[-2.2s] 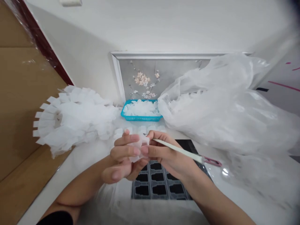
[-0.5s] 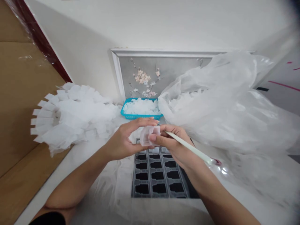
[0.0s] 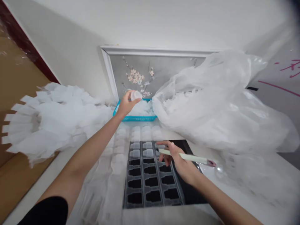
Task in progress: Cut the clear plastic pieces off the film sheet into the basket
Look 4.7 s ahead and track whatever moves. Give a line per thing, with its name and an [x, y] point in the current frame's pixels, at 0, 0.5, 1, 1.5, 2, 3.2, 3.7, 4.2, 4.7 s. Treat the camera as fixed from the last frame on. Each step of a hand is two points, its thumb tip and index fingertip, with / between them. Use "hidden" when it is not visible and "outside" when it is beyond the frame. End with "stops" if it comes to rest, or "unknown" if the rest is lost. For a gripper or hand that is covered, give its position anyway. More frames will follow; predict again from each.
pale green craft knife: [183, 156] [194, 161] [189, 163] [191, 163] [178, 169] [187, 168] [184, 166] [187, 166] [177, 170]
translucent die-cut film sheet: [128, 178] [128, 178] [128, 178] [131, 176] hidden [132, 177] [134, 172] [134, 169] [134, 169]
bunch of clear plastic pieces: hidden hidden hidden hidden hidden hidden [154, 137] [147, 143] [145, 147]
left hand: [140, 99]/[137, 93] [161, 133]/[161, 126] [165, 154]/[168, 151] [146, 186]/[154, 174] unknown
right hand: [169, 142]/[157, 145] [174, 154]/[180, 156] [171, 156]/[177, 160] [172, 154]/[176, 159] [166, 160]/[165, 158] [171, 159]/[175, 164] [171, 159]/[178, 162] [167, 157]/[174, 163] [159, 162]/[164, 168]

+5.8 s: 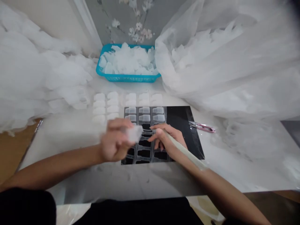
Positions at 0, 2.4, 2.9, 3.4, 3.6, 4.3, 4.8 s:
pale green craft knife: [180, 148] hidden hidden [186, 155] [197, 168] [201, 174] [203, 175]
bunch of clear plastic pieces: [134, 133] hidden hidden [141, 151] [125, 165] [141, 148] [141, 153]

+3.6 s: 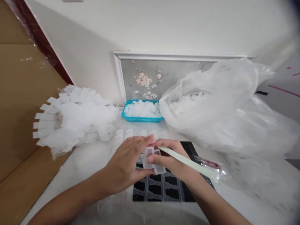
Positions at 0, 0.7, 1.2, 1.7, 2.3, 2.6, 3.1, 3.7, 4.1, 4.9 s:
pale green craft knife: [187, 162] [190, 164] [191, 166] [189, 167] [185, 157] [185, 159] [181, 164] [166, 169] [163, 169] [151, 162]
bunch of clear plastic pieces: [153, 160] [160, 154] [160, 157] [160, 157] [153, 142] [132, 100] hidden hidden hidden hidden
left hand: [156, 170]/[154, 133] [164, 171]/[163, 143] [165, 177]/[165, 143] [168, 177]/[164, 144] [158, 147]/[153, 132] [137, 100]/[132, 98] [148, 132]/[149, 130] [144, 161]/[147, 155] [143, 156]/[146, 157] [129, 157]/[134, 154]
right hand: [146, 158]/[150, 155] [155, 155]/[170, 142] [155, 160]/[169, 146] [154, 158]/[170, 145] [159, 145]/[170, 139] [167, 143]/[168, 151] [163, 154]/[165, 158] [148, 163]/[152, 166] [149, 163]/[153, 167] [136, 160]/[138, 163]

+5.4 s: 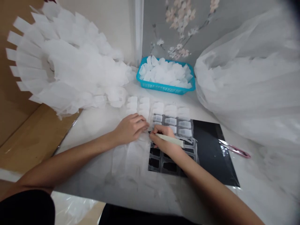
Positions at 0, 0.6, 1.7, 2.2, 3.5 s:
pale green craft knife: [167, 139] [203, 139] hidden hidden hidden
bunch of clear plastic pieces: hidden hidden [299, 110] [278, 118] [262, 126]
right hand: [152, 134]/[155, 138] [168, 116]/[156, 121] unknown

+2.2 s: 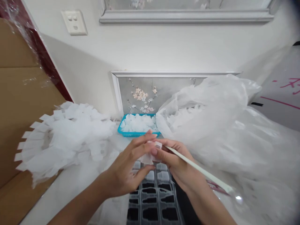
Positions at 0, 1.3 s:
left hand: [149, 166]/[155, 144] [153, 173]/[151, 137]
right hand: [150, 151]/[147, 142] [148, 156]/[150, 163]

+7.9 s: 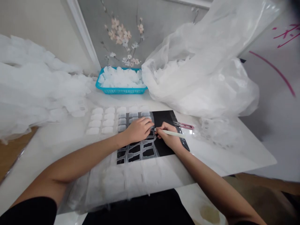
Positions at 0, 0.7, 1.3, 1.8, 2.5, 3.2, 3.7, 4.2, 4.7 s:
pale green craft knife: [170, 133] [169, 135] [170, 133] [171, 131] [165, 133] [163, 132] [153, 140] [150, 140] [150, 140]
bunch of clear plastic pieces: hidden [147, 130] [146, 120] [132, 104] [117, 104] [97, 104] [91, 108] [85, 112] [80, 116]
left hand: [150, 128]/[154, 126] [129, 103]/[130, 105] [147, 122]/[147, 122] [132, 103]/[127, 103] [143, 132]/[142, 130] [105, 105]/[105, 102] [130, 137]/[126, 138] unknown
right hand: [158, 128]/[162, 132] [157, 131]/[162, 134] [157, 130]/[161, 133] [159, 128]/[163, 130] [149, 132]/[153, 134] [149, 133]/[154, 135] [136, 139]/[140, 141] stops

